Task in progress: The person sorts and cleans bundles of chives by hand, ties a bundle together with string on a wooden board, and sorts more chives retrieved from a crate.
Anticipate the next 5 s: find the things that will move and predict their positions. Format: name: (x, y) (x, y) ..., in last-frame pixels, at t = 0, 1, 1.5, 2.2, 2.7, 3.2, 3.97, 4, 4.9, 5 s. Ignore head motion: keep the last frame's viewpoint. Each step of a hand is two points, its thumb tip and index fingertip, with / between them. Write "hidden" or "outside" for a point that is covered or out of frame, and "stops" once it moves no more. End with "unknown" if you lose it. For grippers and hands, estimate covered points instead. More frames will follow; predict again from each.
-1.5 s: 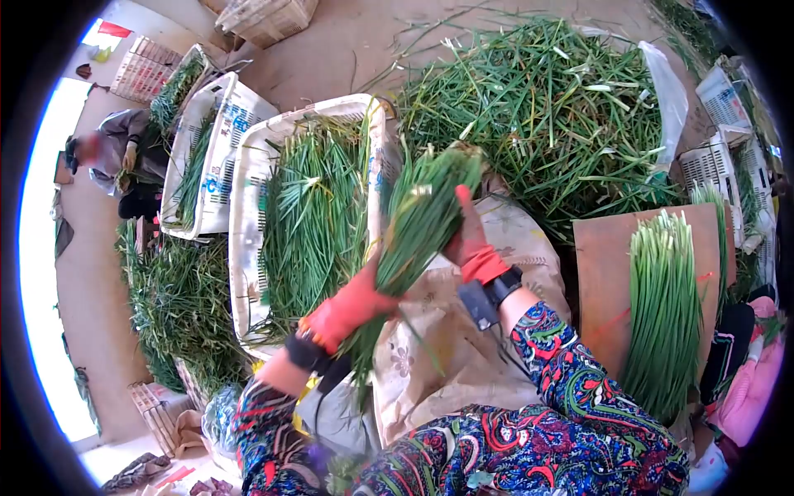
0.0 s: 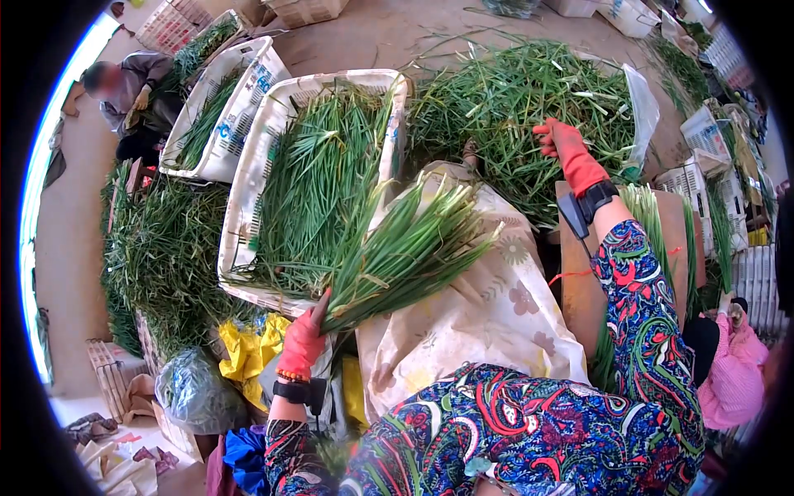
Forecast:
left hand: (325, 330)/(327, 290) (340, 336)/(328, 295) (354, 345)/(346, 306) (356, 354)/(357, 332) (361, 355)/(361, 337) (359, 356)/(362, 337) (360, 351)/(359, 325) stops
right hand: (544, 124)/(537, 131) (462, 214)/(462, 210) (488, 193)/(485, 187) (541, 131)/(552, 106) (481, 230)/(469, 219) (553, 183)/(548, 145) (531, 155)/(530, 127) (506, 173)/(505, 145) (546, 131)/(531, 121) (494, 173)/(484, 175)

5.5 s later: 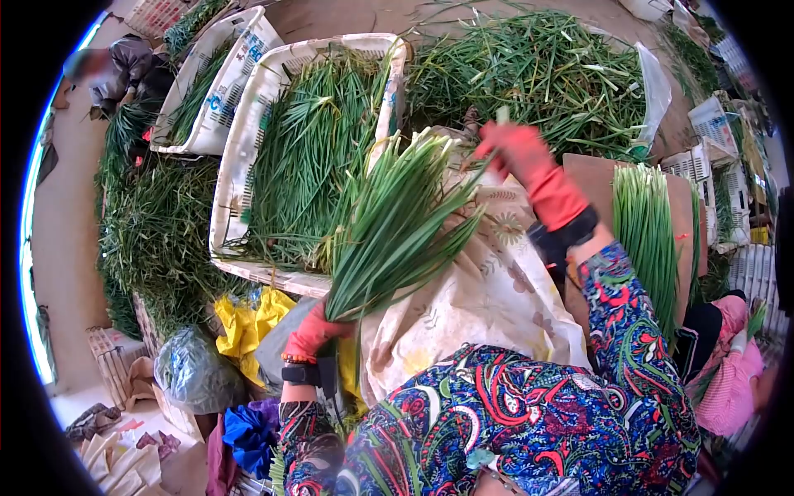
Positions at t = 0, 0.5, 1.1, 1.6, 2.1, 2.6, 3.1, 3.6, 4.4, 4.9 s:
bunch of green chives: (395, 229) (391, 230) (390, 231) (389, 228) (397, 233) (395, 227) (396, 233) (393, 230) (347, 205) (371, 158)
left hand: (353, 330)/(352, 305) (352, 329)/(350, 305) (353, 330)/(352, 303) (351, 322)/(349, 303) (351, 321)/(352, 298) (352, 317)/(351, 305) (353, 322)/(353, 304) (353, 321)/(353, 300) (248, 261)/(258, 205) (282, 156)/(334, 104)
right hand: (488, 127)/(482, 146) (438, 147)/(441, 151) (453, 198)/(445, 190) (440, 198)/(440, 203) (589, 63)/(570, 61) (445, 128)/(434, 133) (463, 201)/(454, 196) (570, 94)/(577, 84) (488, 143)/(480, 149) (401, 115)/(381, 87)

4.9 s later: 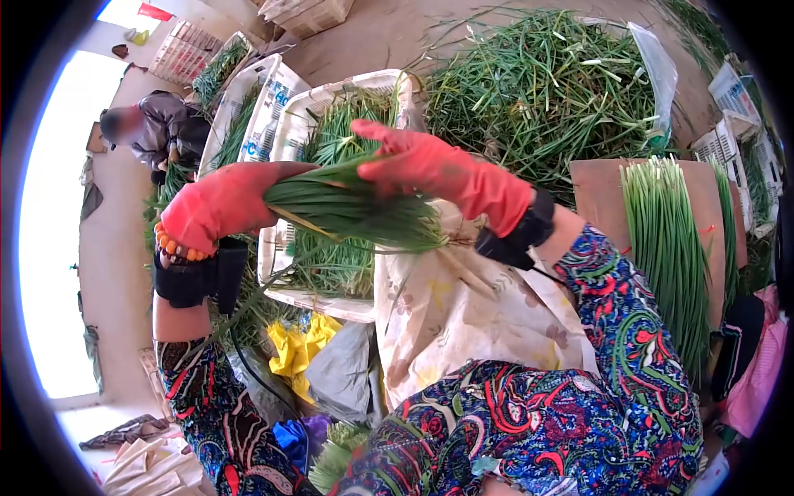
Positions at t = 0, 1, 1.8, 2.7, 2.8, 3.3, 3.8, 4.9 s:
bunch of green chives: (354, 205) (389, 277) (400, 279) (403, 279) (403, 279) (375, 284) (432, 274) (410, 303)
left hand: (284, 213)/(319, 167) (309, 344)/(326, 303) (342, 352)/(339, 315) (336, 349)/(341, 315) (336, 349)/(341, 315) (297, 336)/(333, 299) (347, 340)/(344, 296) (385, 343)/(417, 338)
right hand: (367, 168)/(360, 142) (457, 172)/(444, 175) (431, 194)/(425, 203) (427, 176)/(416, 188) (453, 142)/(438, 142) (406, 265)/(384, 281) (434, 210)/(396, 219) (418, 252)/(448, 255)

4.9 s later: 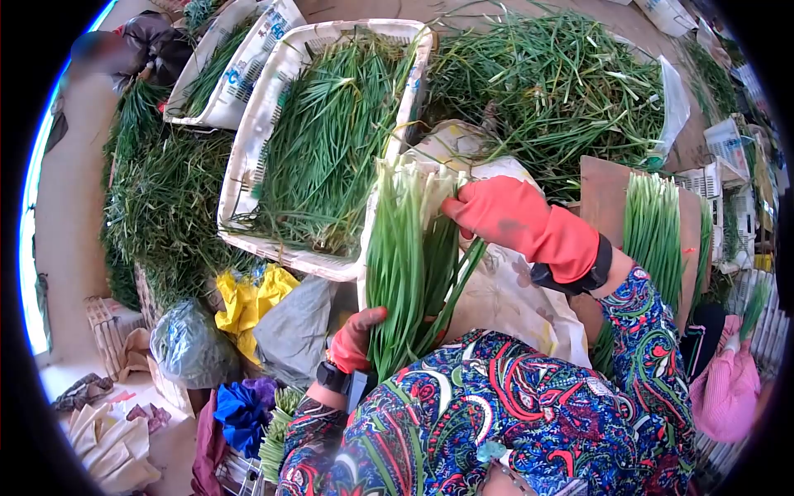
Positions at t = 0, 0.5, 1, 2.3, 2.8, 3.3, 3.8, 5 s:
bunch of green chives: (409, 267) (415, 263) (419, 266) (412, 261) (422, 263) (420, 270) (428, 267) (443, 268)
left hand: (378, 310)/(411, 307) (374, 310)/(404, 302) (383, 321)/(413, 300) (386, 315)/(413, 298) (415, 335)/(409, 287) (421, 327)/(411, 279) (419, 325)/(408, 279) (431, 325)/(417, 268)
right hand: (444, 210)/(474, 219) (519, 88)/(515, 57) (459, 184)/(456, 179) (493, 167)/(481, 133) (461, 185)/(455, 187) (419, 248)/(432, 234) (515, 90)/(507, 61) (472, 186)/(475, 165)

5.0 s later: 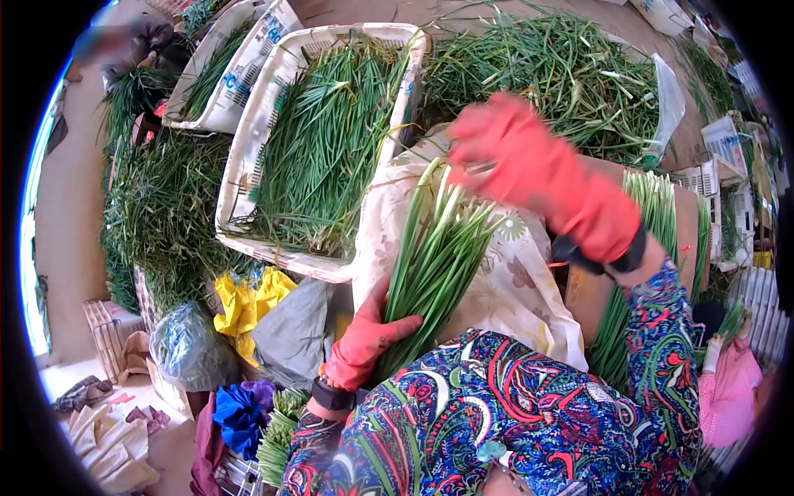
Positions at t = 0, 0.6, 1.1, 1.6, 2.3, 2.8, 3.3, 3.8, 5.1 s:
bunch of green chives: (434, 267) (439, 271) (428, 268) (430, 266) (417, 260) (448, 240) (546, 51) (558, 73) (401, 209)
left hand: (422, 323)/(409, 268) (420, 329)/(410, 273) (391, 312)/(393, 287) (391, 308)/(395, 285) (376, 301)/(394, 287) (426, 279)/(432, 255) (322, 202)/(305, 144) (448, 197)/(454, 159) (387, 305)/(405, 298)
right hand: (460, 185)/(464, 165) (468, 128)/(472, 139) (464, 209)/(466, 205) (452, 217)/(456, 213) (514, 191)/(454, 203) (460, 138)/(436, 106) unknown

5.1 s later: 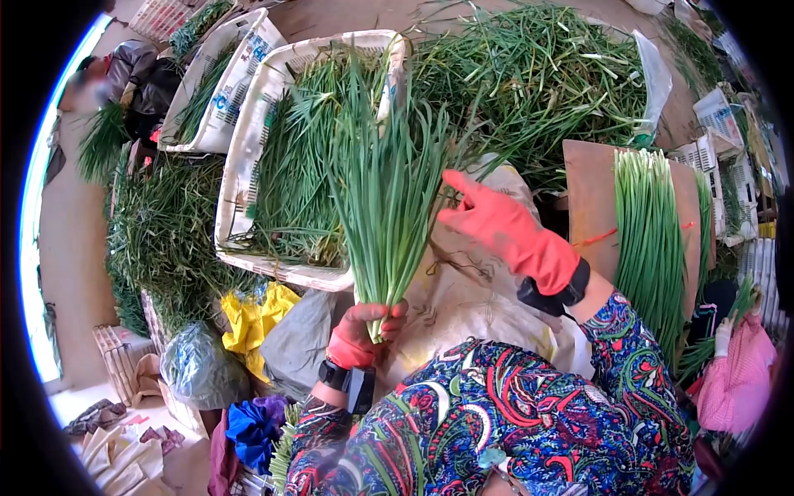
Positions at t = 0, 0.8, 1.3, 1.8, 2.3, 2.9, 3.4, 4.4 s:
bunch of green chives: (385, 211) (353, 194) (360, 197) (381, 193) (392, 197) (396, 210) (401, 214) (411, 221)
left hand: (377, 308)/(396, 301) (349, 321)/(370, 303) (362, 324)/(362, 316) (385, 309)/(382, 286) (395, 304)/(393, 281) (393, 312)/(391, 285) (389, 319)/(385, 289) (385, 324)/(383, 294)
right hand: (444, 216)/(439, 193) (472, 156)/(458, 177) (536, 32)/(531, 29) (380, 224)/(396, 225) (439, 159)/(442, 175) (402, 177)/(398, 197) (432, 150)/(437, 106) (416, 112)/(424, 120)

